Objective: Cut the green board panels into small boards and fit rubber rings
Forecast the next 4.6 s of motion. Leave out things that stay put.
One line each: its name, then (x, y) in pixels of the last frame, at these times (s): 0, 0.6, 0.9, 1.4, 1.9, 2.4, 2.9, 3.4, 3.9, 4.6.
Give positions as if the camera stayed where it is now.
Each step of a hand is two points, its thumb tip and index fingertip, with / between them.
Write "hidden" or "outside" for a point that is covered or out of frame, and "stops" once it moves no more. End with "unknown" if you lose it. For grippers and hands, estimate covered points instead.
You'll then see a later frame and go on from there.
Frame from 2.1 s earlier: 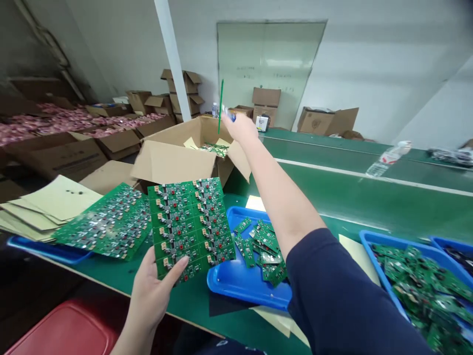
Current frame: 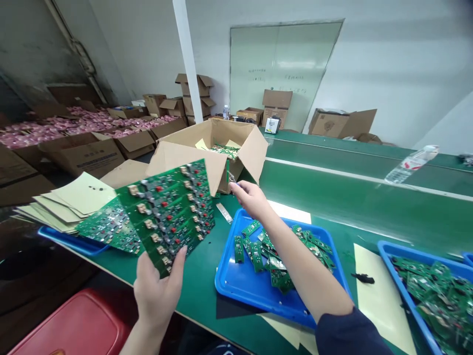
green circuit board panel: (170, 212) (195, 224) (231, 234) (282, 286) (281, 245) (278, 240) (286, 272) (265, 247) (268, 269) (302, 240)
blue-handled cutting pliers: (235, 184) (242, 153) (326, 220) (349, 248) (376, 284) stops
left hand: (182, 246)/(167, 248) (184, 249)/(172, 232) (214, 253)/(214, 229) (247, 278)/(252, 253) (261, 251)/(255, 237) (260, 245)/(252, 238) (255, 263)/(262, 261) (232, 233)/(233, 219) (260, 268)/(253, 249) (247, 240)/(239, 225)
right hand: (230, 186)/(237, 199) (234, 154)/(243, 159) (318, 220)/(327, 223) (343, 244)/(323, 235) (306, 241)/(305, 235) (295, 242)/(299, 235) (363, 249)/(309, 229) (310, 259)/(306, 235) (301, 260)/(289, 244) (308, 232)/(310, 230)

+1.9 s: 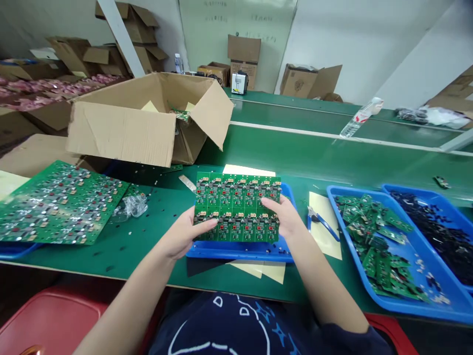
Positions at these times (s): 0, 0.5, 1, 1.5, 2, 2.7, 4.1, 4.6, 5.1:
green circuit board panel: (238, 207) (236, 203) (239, 229) (221, 212) (223, 231) (258, 199) (227, 208) (243, 206) (230, 226)
green circuit board section: hidden hidden hidden hidden hidden hidden hidden (211, 215) (202, 204)
left hand: (215, 217)/(214, 205) (217, 211)/(210, 206) (207, 229)/(215, 226) (182, 205)/(186, 191) (209, 232)/(208, 216) (203, 210)/(196, 196) (221, 212)/(217, 206) (217, 204)/(207, 192) (228, 227)/(221, 232)
right hand: (260, 199)/(262, 194) (251, 202)/(257, 195) (305, 196)/(265, 187) (263, 213)/(261, 194) (254, 216)/(247, 205) (262, 191)/(266, 189) (234, 206)/(236, 204) (254, 198)/(247, 196) (241, 210)/(244, 217)

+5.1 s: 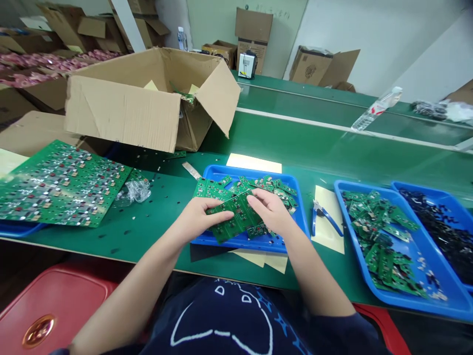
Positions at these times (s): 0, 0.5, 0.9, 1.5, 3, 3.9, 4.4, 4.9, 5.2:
green circuit board panel: (235, 215) (234, 225) (233, 216) (238, 210) hidden hidden hidden hidden hidden
green circuit board section: (210, 192) (210, 192) (210, 192) (210, 192) (215, 198) (225, 204) (233, 201) (229, 197) (231, 201)
left hand: (233, 217)/(225, 221) (241, 216)/(223, 219) (242, 211)/(230, 212) (247, 214)/(232, 213) (222, 216)/(208, 203) (230, 198)/(214, 206) (236, 209)/(233, 201) (237, 204)/(226, 208) (237, 209)/(234, 204)
right hand: (246, 199)/(249, 207) (237, 203)/(245, 210) (252, 188)/(259, 186) (245, 196)/(250, 203) (256, 198)/(259, 190) (227, 184)/(233, 190) (239, 180)/(242, 183) (233, 189)/(243, 194) (243, 183)/(252, 183)

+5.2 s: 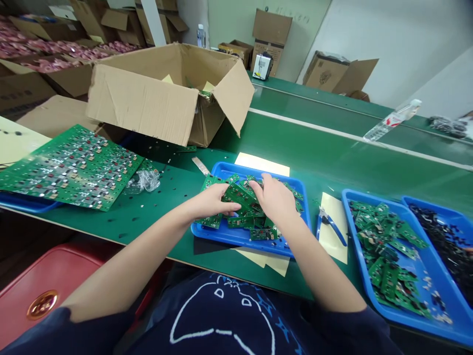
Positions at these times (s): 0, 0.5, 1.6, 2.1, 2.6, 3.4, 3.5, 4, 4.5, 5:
green circuit board section: hidden hidden (210, 196) (223, 200) (215, 208) hidden hidden hidden hidden hidden
small green circuit board section: hidden hidden hidden hidden (245, 186) (235, 188) (235, 189) (233, 186) (239, 182) hidden
left hand: (245, 206)/(242, 201) (246, 203)/(238, 198) (208, 197)/(206, 183) (219, 206)/(208, 211) (221, 203)/(214, 201) (240, 187)/(235, 188) (241, 187)/(234, 189) (233, 187)/(228, 188) (237, 181)/(237, 190) (233, 190)/(218, 187)
right hand: (252, 181)/(260, 183) (243, 188)/(248, 199) (255, 183)/(263, 179) (236, 190)/(234, 190) (242, 185)/(245, 186) (245, 180)/(249, 193) (245, 180)/(247, 191) (246, 185)/(255, 187) (243, 178)/(242, 189) (249, 182)/(255, 184)

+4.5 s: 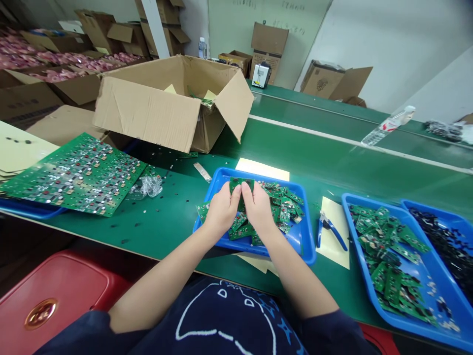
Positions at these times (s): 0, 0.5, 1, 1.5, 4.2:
green circuit board panel: (86, 175) (86, 175) (86, 175) (86, 175) (135, 167)
green circuit board section: hidden hidden (205, 207) (228, 202) hidden
left hand: (239, 187)/(239, 195) (235, 194)/(220, 192) (211, 207)/(199, 195) (230, 202)/(224, 204) (110, 167)/(116, 168)
right hand: (244, 183)/(243, 194) (250, 187)/(256, 188) (237, 200)/(236, 200) (236, 197)/(237, 207) (318, 229)/(324, 225)

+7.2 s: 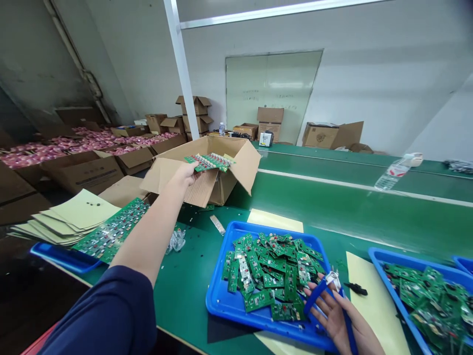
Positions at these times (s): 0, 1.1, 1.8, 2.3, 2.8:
blue-handled cutting pliers: (330, 296) (300, 315) (286, 286) (299, 274) (298, 280)
green circuit board panel: (210, 162) (202, 245) (243, 273) stops
left hand: (194, 154)/(198, 156) (226, 275)/(218, 277) (260, 299)/(256, 307) (253, 276)/(263, 271) (223, 260)/(243, 266)
right hand: (331, 289)/(321, 273) (305, 293)/(283, 289) (283, 270)/(278, 266) (289, 263)/(291, 262) (289, 263)/(291, 261)

